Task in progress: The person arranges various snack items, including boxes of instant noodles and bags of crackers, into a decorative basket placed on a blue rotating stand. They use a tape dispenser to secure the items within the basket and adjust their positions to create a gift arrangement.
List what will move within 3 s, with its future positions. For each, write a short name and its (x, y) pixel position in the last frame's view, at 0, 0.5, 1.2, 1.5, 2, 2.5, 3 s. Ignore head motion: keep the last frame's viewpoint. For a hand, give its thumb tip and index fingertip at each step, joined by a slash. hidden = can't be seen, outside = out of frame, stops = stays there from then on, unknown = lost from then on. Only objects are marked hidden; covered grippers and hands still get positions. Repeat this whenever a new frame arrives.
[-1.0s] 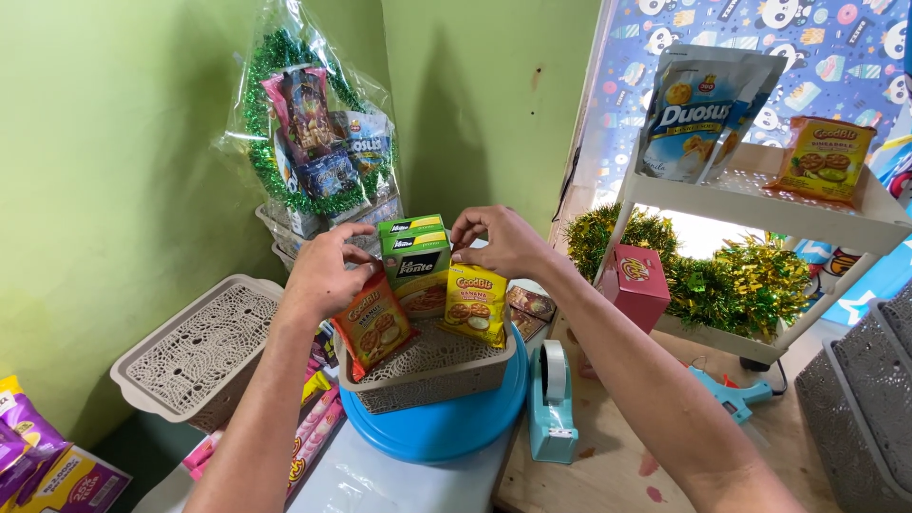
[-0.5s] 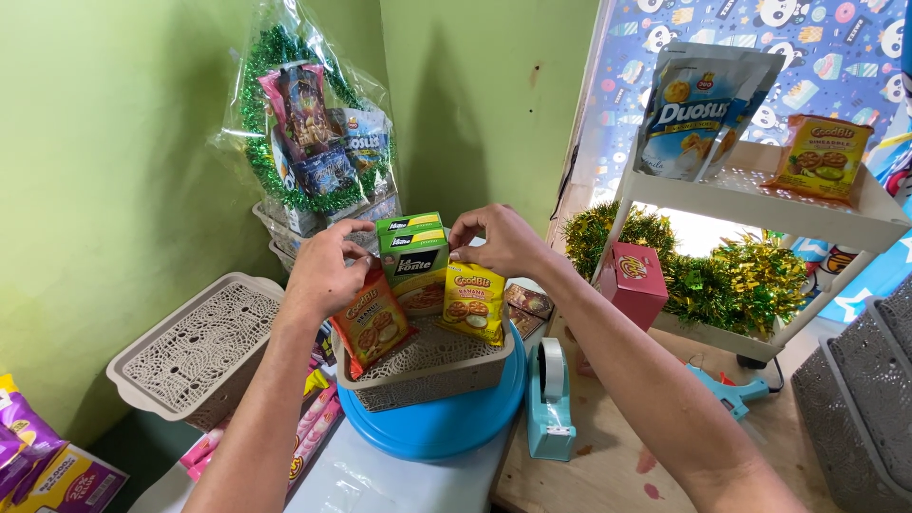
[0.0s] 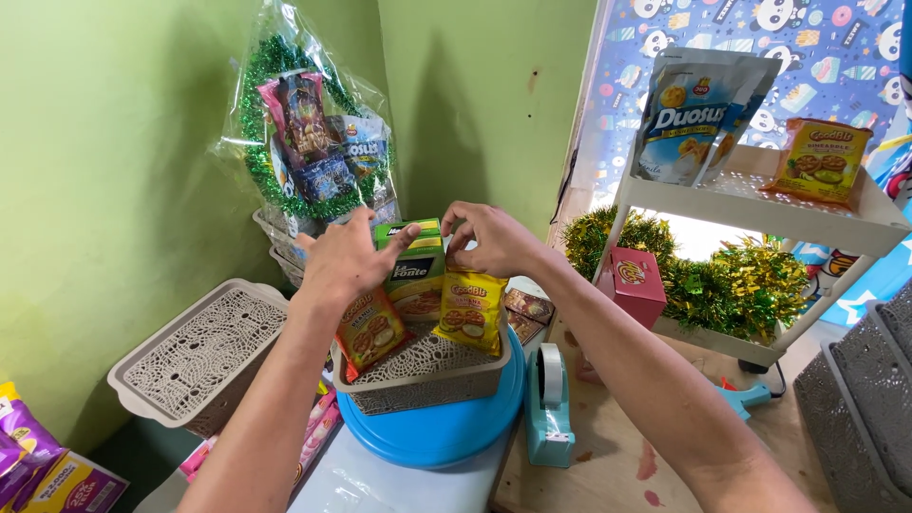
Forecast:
yellow Goodbis cracker packet: (470, 311) (462, 330) (412, 336) stops
orange Goodbis cracker packet: (369, 326) (380, 305) (406, 256) stops
green La Fonte box: (415, 279) (422, 274) (434, 283) stops
green La Fonte box: (410, 229) (432, 234) (463, 281) stops
left hand: (408, 221)/(370, 216) (461, 255)/(398, 205) (540, 437)/(528, 422) (556, 428)/(558, 433) (557, 447)/(560, 459) (558, 450)/(556, 465) (544, 485)/(547, 473)
right hand: (457, 261)/(443, 240) (476, 264)/(450, 260) (594, 429)/(553, 386) (574, 451)/(552, 401) (569, 440)/(560, 429) (572, 450)/(558, 433) (585, 460)/(577, 423)

